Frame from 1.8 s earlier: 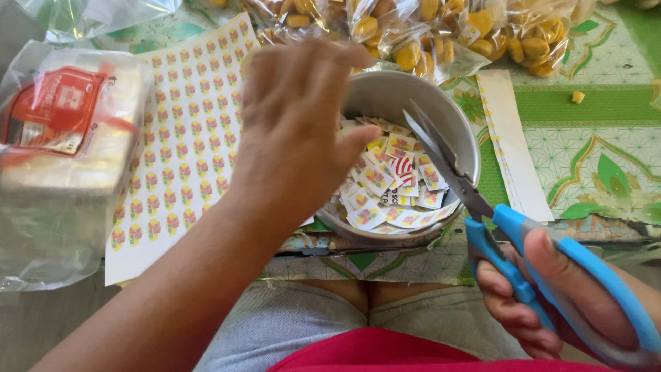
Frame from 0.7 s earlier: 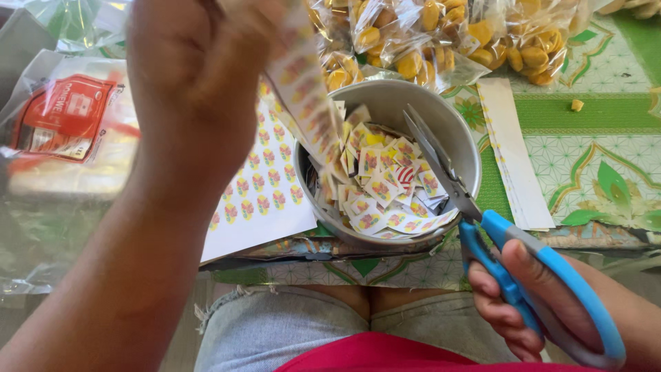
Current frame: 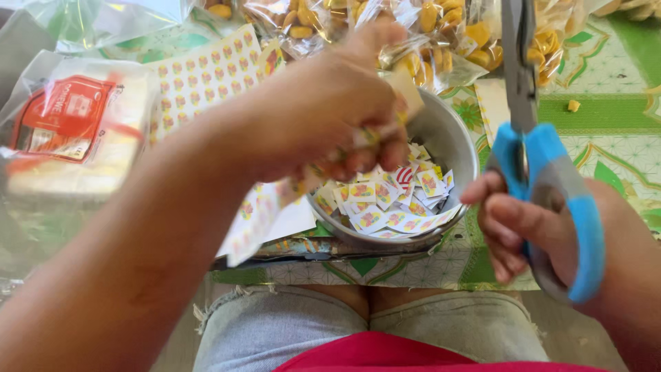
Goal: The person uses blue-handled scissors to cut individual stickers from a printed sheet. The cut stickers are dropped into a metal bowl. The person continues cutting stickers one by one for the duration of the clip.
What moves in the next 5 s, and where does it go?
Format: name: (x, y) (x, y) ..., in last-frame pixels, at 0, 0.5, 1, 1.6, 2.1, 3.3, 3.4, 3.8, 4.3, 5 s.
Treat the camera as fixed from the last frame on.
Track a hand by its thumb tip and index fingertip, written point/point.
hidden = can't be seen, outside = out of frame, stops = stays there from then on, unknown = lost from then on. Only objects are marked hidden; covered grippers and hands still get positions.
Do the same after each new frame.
blue-handled scissors: (527, 150) (517, 93) (524, 224) (495, 225) (498, 235) (490, 242) (494, 238) (504, 235) (482, 242) (487, 246)
printed sticker strip: (330, 163) (389, 164) (320, 142) (348, 164) (315, 183) (322, 199) (329, 186) (324, 172) (333, 183) (338, 175)
left hand: (389, 110)/(405, 39) (404, 162)/(402, 167) (357, 114)/(352, 133) (380, 142)/(367, 163) (374, 132)/(374, 151) (390, 149)/(375, 102) (383, 152)/(379, 122) (367, 136)/(360, 159) (386, 139)/(387, 165) (373, 139)/(366, 82)
right hand: (495, 204)/(479, 195) (470, 149)/(471, 150) (615, 227)/(538, 296) (570, 236)/(516, 302) (563, 249)/(518, 314) (533, 254)/(529, 311) (543, 252)/(537, 307) (553, 251)/(526, 312) (513, 258)/(505, 310) (536, 256)/(507, 310)

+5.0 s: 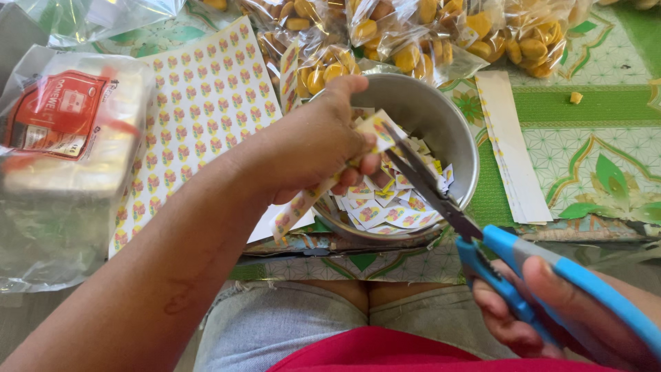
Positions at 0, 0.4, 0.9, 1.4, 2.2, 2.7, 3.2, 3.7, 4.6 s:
blue-handled scissors: (485, 246) (473, 240) (471, 231) (476, 228) (475, 227) (489, 246) (481, 233) (496, 232) (486, 248)
printed sticker strip: (336, 176) (326, 186) (335, 172) (333, 170) (350, 171) (336, 166) (351, 169) (355, 133) (369, 133)
left hand: (371, 140)/(363, 83) (385, 153)/(367, 94) (388, 143)/(384, 144) (382, 148)/(383, 157) (388, 137)/(386, 167) (371, 139)/(364, 88) (373, 162)/(369, 114) (357, 135)/(346, 163) (361, 141)/(370, 118)
right hand: (535, 257)/(506, 311) (498, 256)/(489, 306) (486, 271)/(474, 278) (496, 260)/(485, 279) (512, 239)/(501, 296) (552, 262)/(519, 308) (515, 248)/(518, 306) (534, 248)/(519, 304) (533, 265)/(511, 315)

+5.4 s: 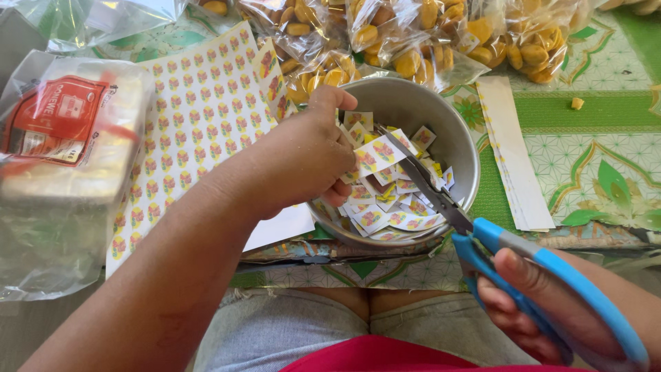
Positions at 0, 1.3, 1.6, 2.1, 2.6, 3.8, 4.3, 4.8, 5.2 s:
blue-handled scissors: (479, 238) (475, 235) (485, 238) (469, 239) (490, 228) (528, 157) (486, 135) (513, 238) (476, 224)
printed sticker strip: (378, 154) (383, 143) (365, 125) (383, 145) hidden hidden hidden hidden hidden
printed sticker strip: (273, 81) (273, 81) (273, 81) (273, 81) (273, 81) hidden (398, 188) (295, 171) (313, 182)
left hand: (354, 155)/(350, 108) (360, 139)/(346, 93) (349, 122)/(328, 75) (373, 137)/(351, 97) (362, 135)/(350, 105) (400, 188)/(396, 175) (394, 184)/(383, 193) (334, 137)/(329, 165) (358, 151)/(350, 178)
right hand: (501, 252)/(515, 308) (506, 244)/(506, 314) (537, 253)/(511, 321) (505, 252)/(497, 316) (526, 230)/(510, 301) (489, 217)/(476, 199) (455, 190)/(459, 188) (570, 246)/(523, 294) (515, 237)/(497, 298)

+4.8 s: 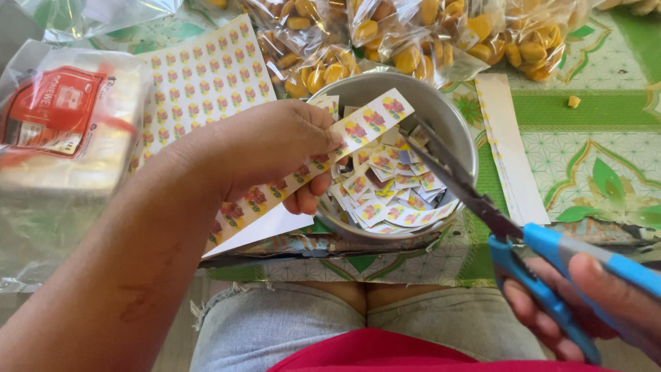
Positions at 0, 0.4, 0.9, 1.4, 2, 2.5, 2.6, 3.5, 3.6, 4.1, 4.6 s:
blue-handled scissors: (523, 243) (485, 228) (485, 241) (489, 242) (489, 239) (481, 253) (479, 247) (481, 248) (483, 249) (477, 256) (486, 252)
printed sticker strip: (305, 170) (323, 182) (313, 179) (310, 179) (328, 177) (336, 179) (338, 182) (337, 184) (331, 179) (345, 187) (344, 170)
left hand: (344, 138)/(338, 165) (367, 152)/(359, 179) (364, 142)/(351, 167) (371, 138)/(366, 163) (365, 162)/(356, 181) (375, 151)/(357, 178) (381, 155)/(362, 183) (374, 160)/(369, 153) (364, 162)/(365, 134) (383, 164)/(376, 123) (343, 154)/(340, 110)
right hand: (582, 253)/(531, 301) (525, 243)/(505, 304) (536, 255)/(505, 312) (542, 265)/(508, 320) (528, 252)/(522, 319) (538, 270)/(508, 329) (535, 265)/(506, 326) (517, 264)/(509, 324) (514, 263)/(512, 324) (518, 268)/(501, 332) (526, 267)/(514, 331)

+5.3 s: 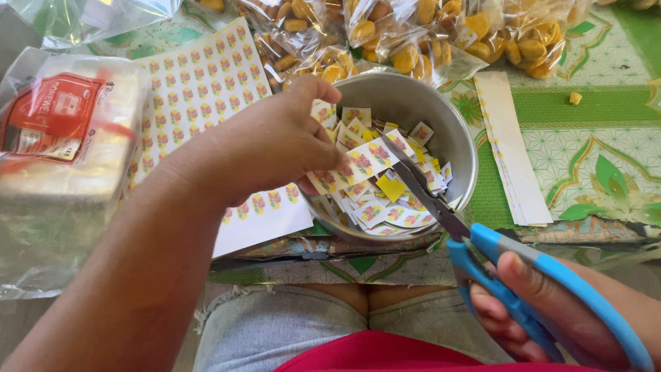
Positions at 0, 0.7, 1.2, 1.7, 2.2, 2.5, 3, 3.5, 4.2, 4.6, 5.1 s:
blue-handled scissors: (475, 245) (472, 244) (483, 236) (473, 244) (483, 254) (469, 245) (481, 235) (481, 228) (480, 230) (481, 229) (482, 224)
printed sticker strip: (359, 163) (364, 158) (351, 130) (381, 148) (369, 136) (386, 143) hidden hidden hidden hidden hidden
printed sticker strip: hidden hidden hidden hidden hidden hidden hidden (320, 117) (326, 118) (340, 98) (313, 132)
left hand: (347, 161)/(336, 105) (349, 145)/(342, 93) (335, 130)/(316, 48) (365, 143)/(346, 62) (350, 139)/(328, 51) (371, 144)/(347, 58) (365, 130)/(364, 74) (310, 115)/(290, 89) (320, 113)/(312, 97) (328, 38)/(320, 52) (295, 0)/(292, 12)
right hand: (508, 258)/(504, 324) (509, 259)/(495, 324) (523, 252)/(503, 320) (511, 253)/(496, 322) (530, 266)/(505, 328) (504, 256)/(491, 327) (529, 250)/(499, 315) (523, 239)/(494, 303) (516, 243)/(493, 297) (518, 244)/(496, 300) (504, 246)/(490, 283)

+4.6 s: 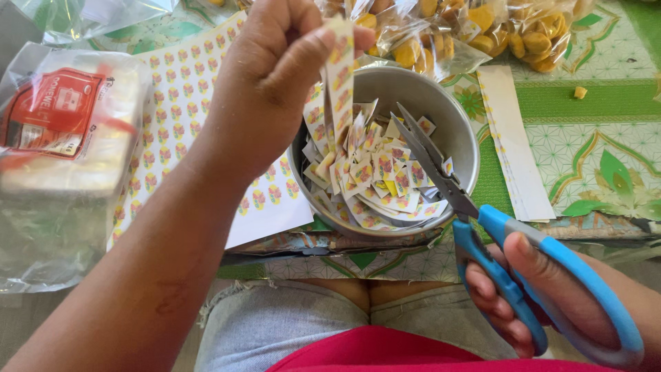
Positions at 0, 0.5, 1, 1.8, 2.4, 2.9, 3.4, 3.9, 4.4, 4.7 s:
blue-handled scissors: (480, 224) (481, 220) (498, 208) (471, 108) (456, 108) (487, 106) (496, 90) (497, 82) (480, 91) (478, 85)
printed sticker strip: (339, 93) (312, 127) (178, 145) (341, 189) (326, 204) (391, 154) (402, 151) (405, 141) (404, 153) (402, 146)
left hand: (326, 32)/(318, 46) outside/(290, 5) (335, 22)/outside (419, 165)/(426, 88) (428, 163)/(425, 85) (396, 155)/(390, 185) (400, 159)/(399, 177) (398, 154)/(408, 158) (405, 158)/(407, 175) (397, 159)/(402, 178)
right hand: (518, 239)/(495, 295) (503, 242)/(489, 279) (493, 242)/(487, 255) (439, 154)/(439, 148) (436, 159)/(433, 157) (450, 157)/(442, 149) (449, 144)/(445, 136) (443, 134)/(443, 120) (443, 145)/(444, 137) (438, 137)/(442, 126)

